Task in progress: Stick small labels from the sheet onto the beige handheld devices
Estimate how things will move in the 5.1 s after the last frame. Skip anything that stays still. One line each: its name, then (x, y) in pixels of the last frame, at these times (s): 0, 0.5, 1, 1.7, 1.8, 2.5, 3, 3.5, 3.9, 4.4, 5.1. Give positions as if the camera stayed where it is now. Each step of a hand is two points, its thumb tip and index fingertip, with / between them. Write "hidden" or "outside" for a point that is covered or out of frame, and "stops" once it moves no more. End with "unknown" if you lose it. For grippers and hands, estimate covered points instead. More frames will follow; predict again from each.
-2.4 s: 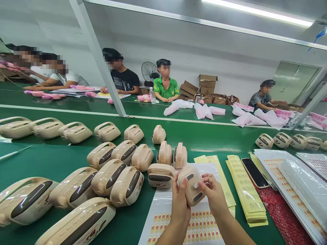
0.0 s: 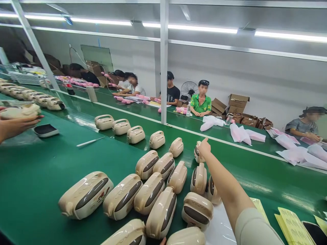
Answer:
beige handheld device with handle: (199, 152) (241, 232) outside outside outside outside outside outside outside outside outside
right hand: (196, 143)/(200, 139) (257, 201)/(250, 181) (252, 197)/(252, 199) (248, 197)/(247, 198) (250, 195)/(248, 195) (261, 244)/(258, 244) (257, 242)/outside outside (264, 198)/(262, 201) outside/(262, 227) outside

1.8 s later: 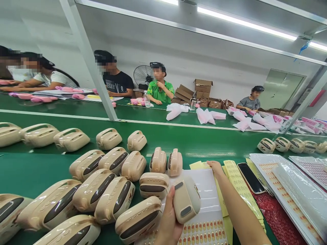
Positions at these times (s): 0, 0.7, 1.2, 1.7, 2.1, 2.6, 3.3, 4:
beige handheld device with handle: (186, 199) (192, 192) (192, 193) (191, 192) (190, 208) (160, 240) outside outside
left hand: (176, 186)/(183, 183) (184, 179)/(180, 174) (184, 180)/(180, 175) (182, 180)/(180, 176) (178, 205)/(181, 193) (125, 239)/(160, 209) outside outside
right hand: (207, 160)/(206, 161) (196, 186)/(199, 187) (195, 186)/(198, 189) (195, 190)/(196, 194) (214, 158)/(214, 161) (213, 188)/(212, 177) outside outside

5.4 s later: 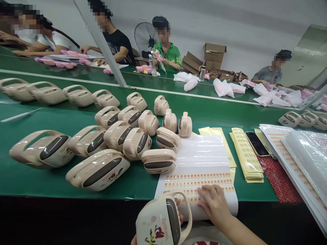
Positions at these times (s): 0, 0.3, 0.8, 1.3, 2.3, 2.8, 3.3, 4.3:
beige handheld device with handle: hidden (163, 197) (176, 195) (176, 194) (172, 196) (168, 196) (188, 208) (188, 212)
right hand: (199, 201)/(197, 190) (203, 197)/(200, 201) (191, 191)/(188, 196) (192, 189)/(188, 197) (199, 191)/(200, 178) (199, 193)/(198, 197) (192, 200)/(196, 204) (198, 206)/(192, 211)

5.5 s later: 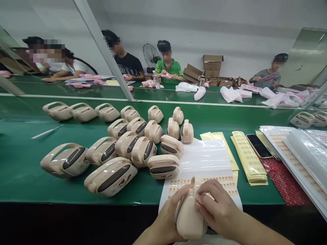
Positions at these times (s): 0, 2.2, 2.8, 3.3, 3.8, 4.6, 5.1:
beige handheld device with handle: (191, 212) (222, 117) stops
beige handheld device with handle: (187, 131) (201, 136) (136, 194) (146, 200) (149, 201) (166, 200) (168, 201)
left hand: (193, 237)/(186, 190) (193, 184)/(193, 169) (106, 209)/(128, 176) (111, 215)/(135, 184) (120, 219)/(136, 190) (148, 205)/(164, 188) (153, 203)/(174, 188)
right hand: (200, 203)/(195, 207) (204, 128)/(204, 133) (196, 206)/(191, 197) (197, 201)/(195, 203) (196, 198)/(197, 201) (183, 199)/(183, 200) (184, 198)/(182, 187)

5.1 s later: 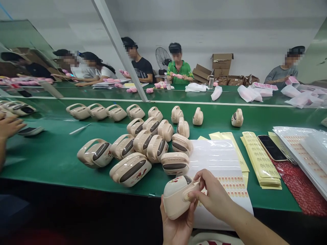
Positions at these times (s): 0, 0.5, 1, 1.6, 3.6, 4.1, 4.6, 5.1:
beige handheld device with handle: (179, 196) (179, 198) (187, 208) (194, 208) (207, 187) (210, 181) (209, 182) (211, 185)
left hand: (166, 196)/(185, 184) (161, 199)/(183, 189) (190, 238)/(180, 187) (196, 236)/(191, 187) (206, 192)/(203, 168) (213, 193)/(208, 163) (212, 194)/(209, 165) (214, 205)/(209, 167)
right hand: (194, 195)/(192, 184) (202, 199)/(199, 197) (207, 184)/(211, 189) (198, 202)/(200, 204) (218, 163)/(213, 157) (213, 169)/(218, 171) (216, 169)/(220, 172) (216, 162)/(218, 160)

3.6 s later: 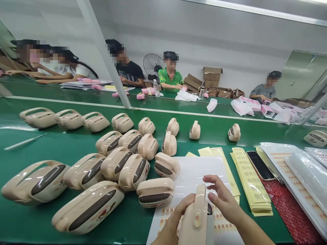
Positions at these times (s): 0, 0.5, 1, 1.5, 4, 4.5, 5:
beige handheld device with handle: (195, 219) (199, 210) (199, 212) (201, 216) (229, 133) stops
left hand: (194, 230)/(191, 196) (203, 231)/(198, 192) (201, 234)/(198, 196) outside/(199, 197) unknown
right hand: (209, 194)/(203, 183) (204, 201)/(209, 203) (206, 204)/(211, 203) (207, 192)/(208, 185) (219, 150)/(221, 149) (218, 148)/(219, 148) (216, 147)/(216, 150)

